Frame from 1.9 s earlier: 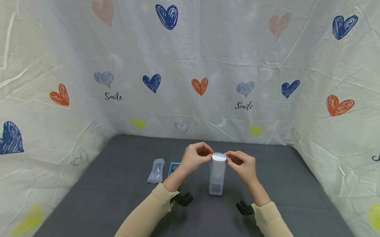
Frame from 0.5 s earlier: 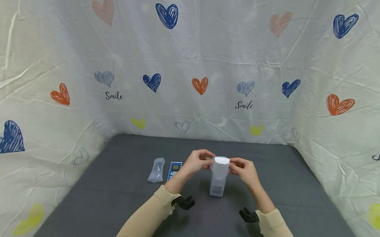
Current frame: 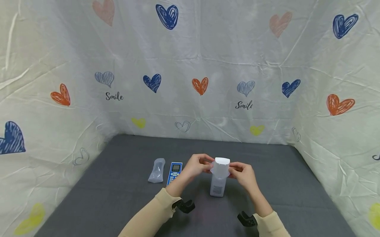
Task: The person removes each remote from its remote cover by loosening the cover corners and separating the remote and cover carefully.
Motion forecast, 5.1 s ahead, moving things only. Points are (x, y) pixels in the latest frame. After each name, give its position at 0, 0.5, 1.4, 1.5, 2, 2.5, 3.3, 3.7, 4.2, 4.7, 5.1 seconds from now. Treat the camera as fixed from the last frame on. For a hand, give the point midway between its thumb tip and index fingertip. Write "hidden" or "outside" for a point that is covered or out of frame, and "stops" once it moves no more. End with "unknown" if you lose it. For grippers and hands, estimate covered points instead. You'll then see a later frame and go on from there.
left hand: (202, 162) (201, 168) (200, 174) (200, 174) (200, 176) (200, 179) (200, 181) stops
right hand: (216, 165) (214, 171) (215, 176) (214, 177) (214, 179) (213, 181) stops

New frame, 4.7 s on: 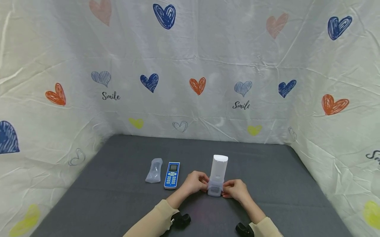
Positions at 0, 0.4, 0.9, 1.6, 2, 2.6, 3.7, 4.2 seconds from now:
long white remote control: (217, 176) (217, 175) (217, 175) (217, 175) (219, 173) (224, 170) stops
left hand: (197, 183) (197, 182) (197, 182) (197, 182) (199, 177) (199, 175) (198, 179) (197, 180)
right hand: (210, 185) (210, 183) (212, 158) (209, 159) (212, 157) (219, 154) stops

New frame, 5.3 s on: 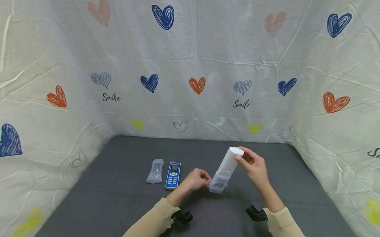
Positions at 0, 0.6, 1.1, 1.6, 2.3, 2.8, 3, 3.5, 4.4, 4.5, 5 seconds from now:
long white remote control: (227, 169) (228, 168) (227, 168) (227, 169) (230, 167) (232, 170) (231, 172) (233, 177) (233, 181) stops
wide translucent silicone remote cover: (218, 183) (220, 184) (219, 184) (216, 183) (213, 176) (211, 174) (211, 172) (211, 172) (211, 169) stops
left hand: (198, 182) (199, 183) (198, 184) (196, 181) (194, 172) (192, 168) (191, 168) (191, 167) (192, 163) stops

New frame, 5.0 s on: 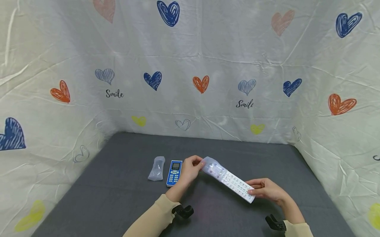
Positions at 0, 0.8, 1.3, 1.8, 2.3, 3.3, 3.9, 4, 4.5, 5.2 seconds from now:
wide translucent silicone remote cover: (213, 168) (214, 167) (214, 167) (214, 166) (213, 166) (209, 165) (207, 164) stops
left hand: (193, 160) (194, 159) (194, 159) (193, 158) (192, 158) (190, 157) (187, 157) stops

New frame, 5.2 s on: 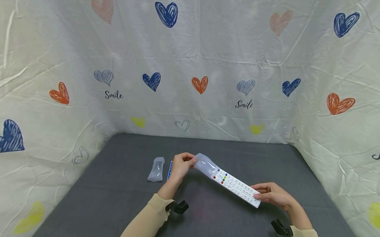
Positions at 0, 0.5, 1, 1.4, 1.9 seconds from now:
long white remote control: (237, 187) (241, 187) (239, 178) stops
wide translucent silicone remote cover: (205, 165) (198, 159) (196, 162) (200, 167) (209, 173)
left hand: (185, 157) (178, 152) (178, 151) (184, 155) (196, 159)
right hand: (238, 188) (241, 189) (235, 185) (232, 186) (227, 188)

